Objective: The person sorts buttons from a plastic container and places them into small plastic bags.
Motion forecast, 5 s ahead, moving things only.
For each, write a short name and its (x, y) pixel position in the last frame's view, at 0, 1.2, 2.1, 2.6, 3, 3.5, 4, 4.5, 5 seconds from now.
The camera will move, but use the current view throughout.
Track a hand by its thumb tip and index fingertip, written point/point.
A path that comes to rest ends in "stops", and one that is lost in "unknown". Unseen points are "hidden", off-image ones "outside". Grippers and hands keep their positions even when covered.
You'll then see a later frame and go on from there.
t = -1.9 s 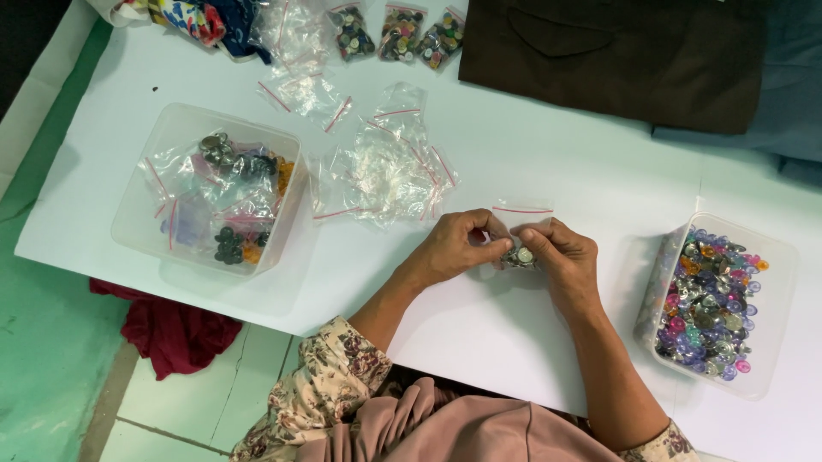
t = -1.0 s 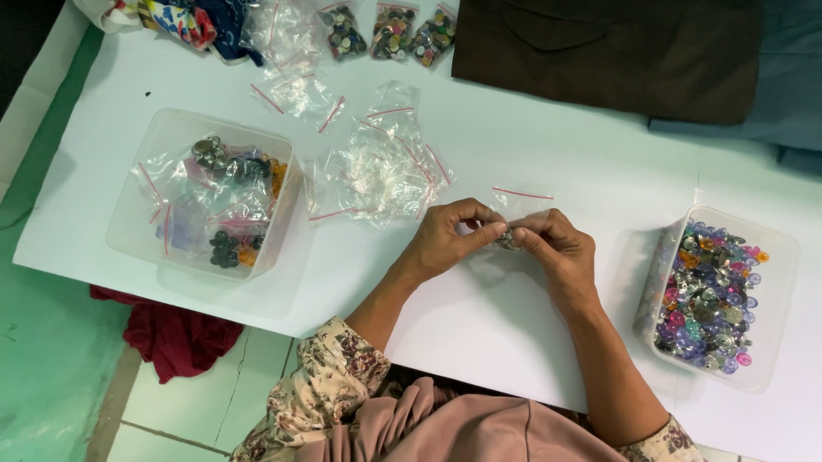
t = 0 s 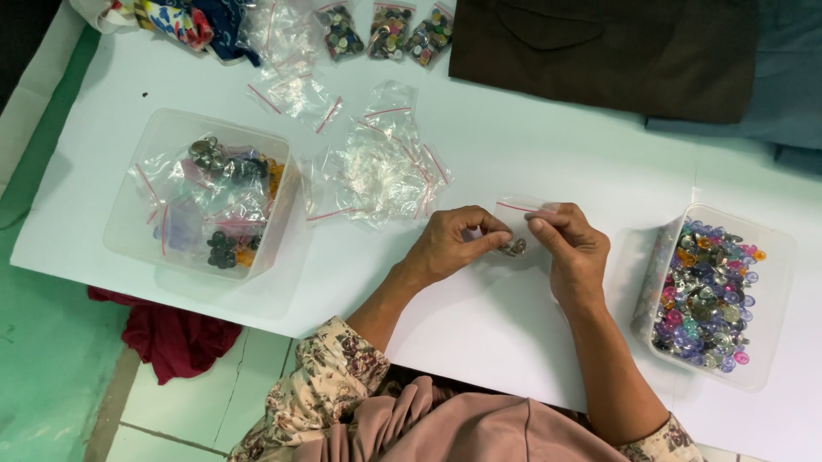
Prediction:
left hand: (508, 240)/(505, 235) (501, 233)/(501, 223) (502, 229)/(499, 223) (496, 223)/(494, 217) (505, 231)/(503, 219) (501, 226)/(500, 204) (497, 225)/(495, 217) (500, 231)/(499, 221) (501, 237)/(501, 218)
right hand: (534, 221)/(533, 217) (489, 247)/(491, 239) (510, 236)/(507, 224) (501, 239)/(506, 222) (510, 231)/(521, 234) (509, 233)/(523, 232) (512, 230)/(520, 229) (510, 231)/(517, 230) (507, 231)/(512, 233)

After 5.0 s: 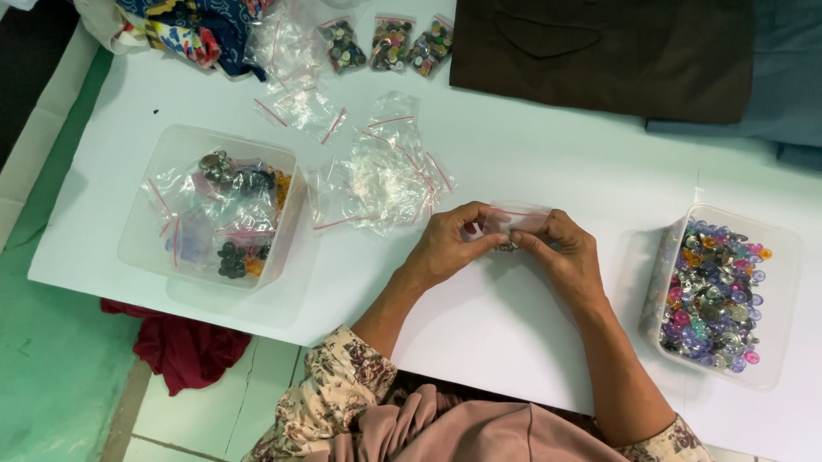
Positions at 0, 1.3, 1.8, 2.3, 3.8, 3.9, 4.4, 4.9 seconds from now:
small zip bag of metallic buttons: (512, 228) (515, 241) (515, 241) (515, 243) (262, 205) (224, 188) (253, 184) (253, 184)
left hand: (503, 242)/(502, 223) (511, 238)/(510, 225) (507, 239)/(505, 235) (509, 241)/(507, 239) (202, 216)/(196, 208) (161, 193)/(160, 184) (212, 220)/(227, 212) (493, 281)/(519, 281)
right hand: (509, 236)/(515, 238) (517, 242)/(520, 233) (529, 238)/(530, 233) (499, 255)/(505, 238) (265, 222)/(264, 207) (237, 195)/(228, 180) (328, 199)/(307, 201) (557, 357)/(533, 338)

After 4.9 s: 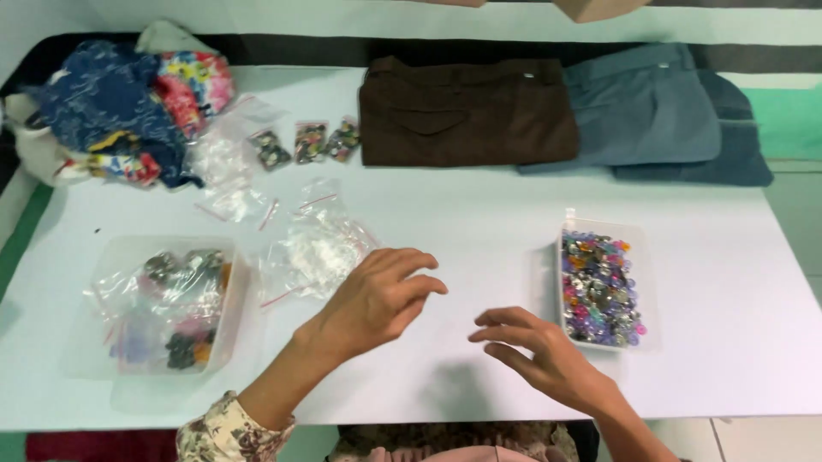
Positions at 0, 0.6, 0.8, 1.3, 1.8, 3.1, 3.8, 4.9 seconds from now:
dark brown button: hidden hidden hidden hidden hidden hidden (566, 283) (455, 263)
dark brown button: hidden hidden hidden hidden hidden (632, 300) (592, 286) (476, 268)
left hand: (421, 294)/(440, 288) (567, 306)/(575, 277) (567, 278)/(572, 269) (616, 284)/(628, 254) (594, 265)/(609, 258) (597, 305)/(600, 294) (560, 287)/(555, 281) (579, 297)/(578, 293)
right hand: (490, 350)/(469, 340) (625, 324)/(619, 280) (606, 304)/(612, 262) (633, 287)/(636, 251) (647, 292)/(637, 275) (634, 309)/(638, 306) (592, 292)/(597, 285) (609, 299)/(607, 290)

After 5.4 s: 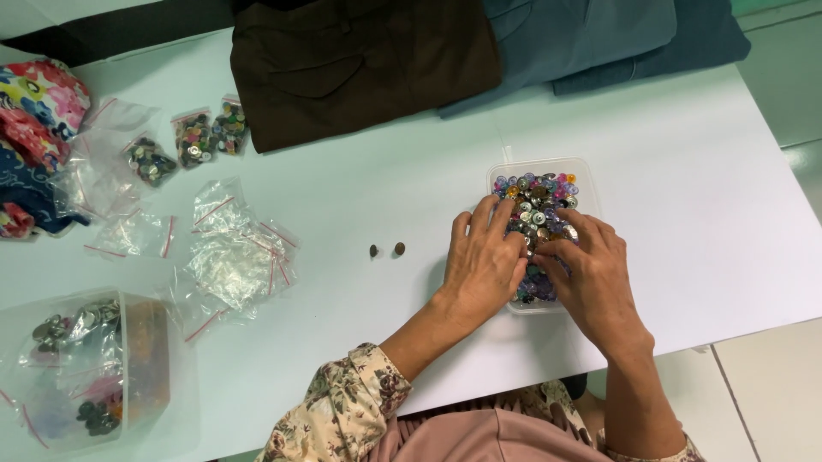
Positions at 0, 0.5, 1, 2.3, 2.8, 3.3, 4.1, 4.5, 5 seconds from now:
dark brown button: hidden hidden (512, 248) (374, 266) stops
dark brown button: hidden (544, 246) (528, 248) (389, 270) (396, 272) stops
left hand: (521, 262)/(515, 255) (513, 255)/(508, 255) (507, 252)/(502, 250) (378, 264)/(379, 258) (498, 221)/(497, 218) (497, 221)/(492, 223) (370, 220)/(373, 226) (361, 223)/(364, 226) (446, 203)/(447, 197)
right hand: (539, 258)/(540, 253) (554, 252)/(550, 244) (534, 254)/(533, 248) (407, 275)/(401, 271) (533, 203)/(530, 201) (525, 218)/(519, 210) (407, 225)/(400, 220) (401, 224)/(391, 218) (489, 211)/(476, 203)

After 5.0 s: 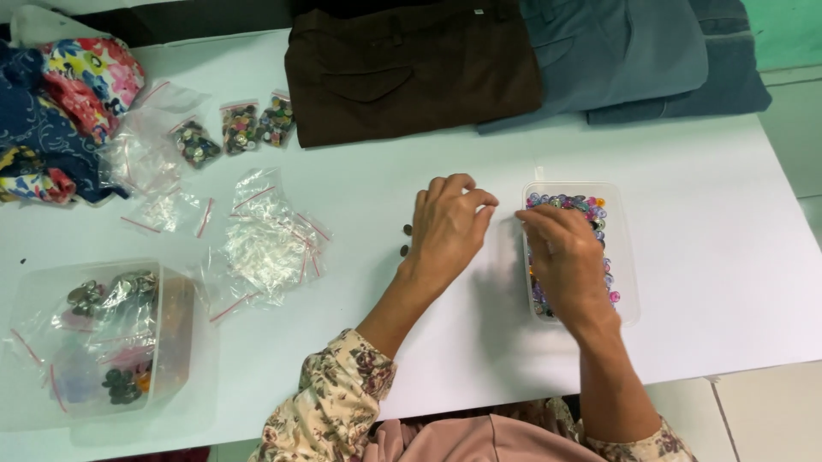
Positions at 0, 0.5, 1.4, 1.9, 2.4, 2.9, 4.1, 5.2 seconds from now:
olive metallic button: hidden hidden hidden hidden hidden (476, 281) (411, 298) (411, 298)
dark brown button: hidden hidden (591, 199) (583, 197) (592, 217) (514, 272) (424, 284) (424, 284)
left hand: (487, 212)/(489, 207) (547, 221)/(547, 221) (562, 223)/(560, 221) (555, 218)/(550, 221) (559, 243)/(559, 242) (473, 285)/(472, 280) (548, 251)/(546, 245) (566, 231)/(567, 223)
right hand: (531, 223)/(519, 214) (570, 220)/(568, 213) (593, 200)/(597, 201) (589, 199)/(593, 197) (594, 218)/(600, 215) (521, 278)/(521, 270) (584, 237)/(580, 225) (598, 202)/(594, 198)

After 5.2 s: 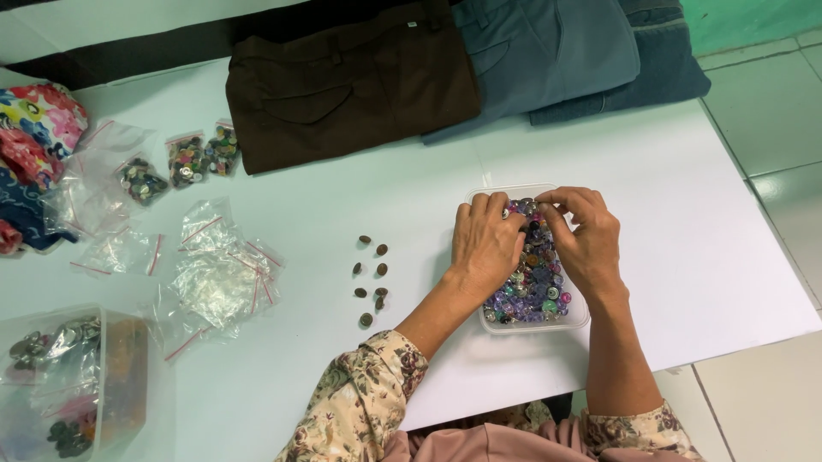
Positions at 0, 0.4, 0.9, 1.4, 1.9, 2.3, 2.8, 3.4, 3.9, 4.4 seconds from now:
empty clear zip bag: hidden hidden hidden hidden hidden hidden (244, 298) (221, 314) (269, 333) (327, 360)
dark brown button: hidden hidden hidden (364, 212) (364, 228) (357, 238) stops
dark brown button: (538, 204) (546, 207) (537, 209) (389, 238) (376, 227) (377, 239) stops
left hand: (518, 235)/(518, 228) (519, 237)/(520, 232) (504, 229)/(501, 227) (359, 216)/(358, 215) (357, 233)/(357, 229) (229, 311)/(232, 302) (220, 336)/(222, 328) (192, 345)/(200, 335) (256, 341)/(262, 333) (322, 368)/(309, 372)
right hand: (543, 205)/(538, 201) (551, 213)/(550, 207) (544, 211)/(539, 206) (404, 235)/(394, 229) (381, 228)/(375, 222) (268, 283)/(263, 277) (248, 290)/(249, 284) (224, 292)/(226, 289) (306, 360)/(293, 357) (318, 393)/(322, 364)

